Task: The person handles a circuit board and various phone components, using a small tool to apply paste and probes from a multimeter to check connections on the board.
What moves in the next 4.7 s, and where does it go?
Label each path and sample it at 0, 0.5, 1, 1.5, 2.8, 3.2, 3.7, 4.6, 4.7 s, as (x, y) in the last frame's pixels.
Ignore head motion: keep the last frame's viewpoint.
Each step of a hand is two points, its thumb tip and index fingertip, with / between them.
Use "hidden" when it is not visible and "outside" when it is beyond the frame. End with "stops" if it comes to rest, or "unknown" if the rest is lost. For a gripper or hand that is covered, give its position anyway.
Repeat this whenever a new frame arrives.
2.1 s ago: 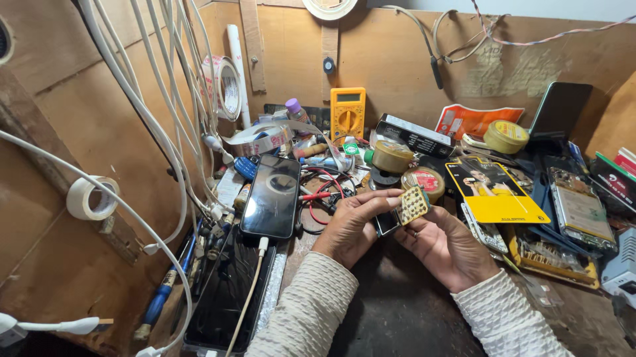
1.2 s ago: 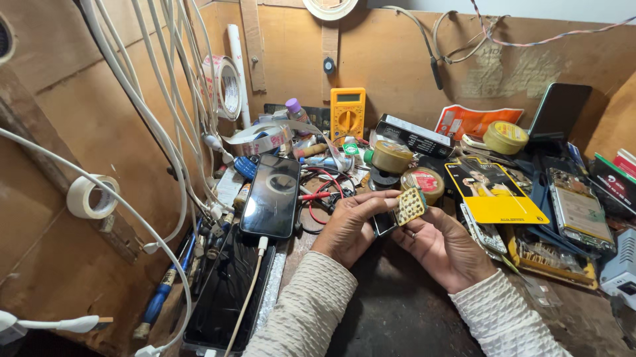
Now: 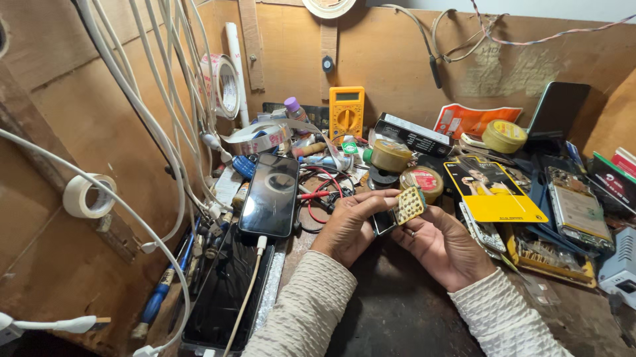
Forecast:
phone circuit board with keypad and screen: (399, 210) (400, 210) (415, 203) (409, 209) (374, 241) (375, 242) (383, 246) stops
left hand: (387, 200)/(399, 192) (390, 200)/(401, 192) (375, 176)/(394, 175) (414, 229)/(416, 179) (364, 255)/(354, 222) (368, 258)/(349, 212) (355, 260)/(355, 226) (363, 259)/(361, 229) (362, 259)/(364, 231)
right hand: (430, 209)/(408, 199) (432, 207)/(409, 197) (451, 202)/(425, 188) (434, 207)/(416, 193) (444, 222)/(449, 208) (407, 252)/(414, 235) (430, 238)/(430, 233) (411, 263)/(413, 246) (409, 260)/(410, 246)

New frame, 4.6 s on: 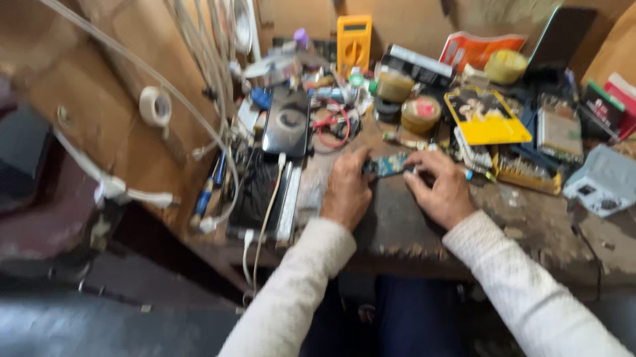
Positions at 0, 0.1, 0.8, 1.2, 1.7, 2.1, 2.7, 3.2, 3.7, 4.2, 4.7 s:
left hand: (368, 172)/(368, 147) (367, 172)/(370, 149) (363, 170)/(366, 143) (361, 166)/(369, 138) (369, 167)/(371, 139) (369, 167)/(367, 134) (369, 173)/(362, 132) (361, 173)/(363, 133) (364, 165)/(363, 134) (372, 166)/(367, 138) (370, 163)/(370, 143)
right hand: (408, 175)/(410, 161) (406, 172)/(408, 161) (411, 171)/(410, 160) (409, 171)/(408, 159) (412, 168)/(412, 157) (417, 166)/(416, 153) (415, 166)/(418, 147) (414, 167)/(422, 134) (413, 169)/(424, 138) (414, 167)/(422, 140) (412, 168)/(418, 141)

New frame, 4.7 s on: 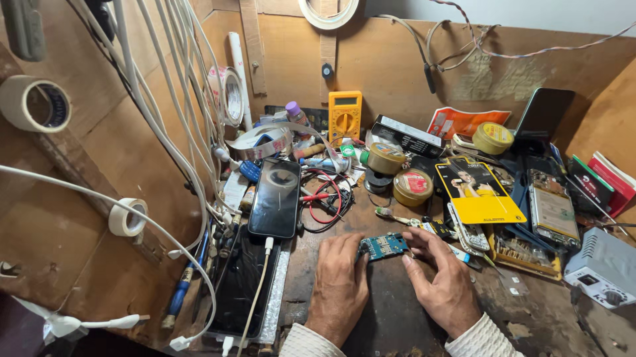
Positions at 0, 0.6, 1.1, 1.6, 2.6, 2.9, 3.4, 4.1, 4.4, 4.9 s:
phone circuit board with keypad and screen: (383, 247) (385, 245) (380, 235) (392, 243) (379, 233) (369, 238) (377, 243) stops
left hand: (362, 257)/(361, 235) (369, 263)/(360, 226) (363, 254)/(350, 223) (375, 258)/(369, 236) (363, 261)/(351, 229) (360, 257)/(347, 227) (313, 194)/(274, 165) (304, 195)/(253, 154) (306, 196)/(251, 147) (355, 261)/(357, 232)

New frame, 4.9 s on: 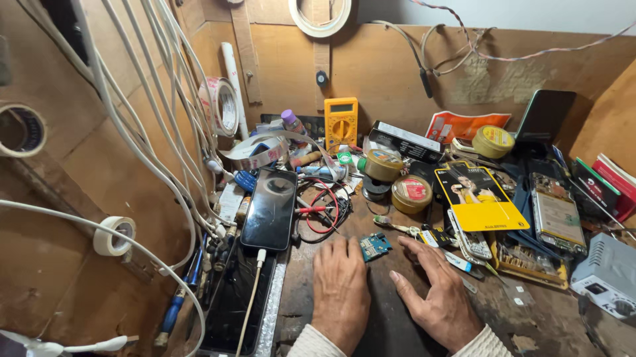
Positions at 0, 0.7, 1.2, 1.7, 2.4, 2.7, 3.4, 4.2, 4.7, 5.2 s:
phone circuit board with keypad and screen: (367, 250) (367, 250) (367, 250) (363, 258) (373, 249) (373, 250) (371, 251) (386, 250) (386, 250) hidden
round paste tin with red label: (411, 194) (411, 194) (411, 194) (411, 194) (411, 194) (411, 194) (411, 194) (411, 194) (419, 195) (405, 232)
left hand: (352, 271)/(353, 242) (406, 267)/(384, 229) (364, 276)/(342, 238) (359, 276)/(343, 227) (358, 269)/(341, 225) (357, 271)/(339, 225) (355, 269)/(339, 226) (375, 254)/(358, 226) (379, 221)/(381, 211) (389, 217)/(397, 204)
right hand: (396, 276)/(404, 238) (429, 273)/(438, 236) (406, 277)/(412, 241) (389, 282)/(392, 245) (394, 275)/(399, 239) (394, 277)/(399, 240) (390, 283)/(396, 242) (411, 211)/(430, 182) (424, 194)/(424, 175) (410, 236)/(399, 212)

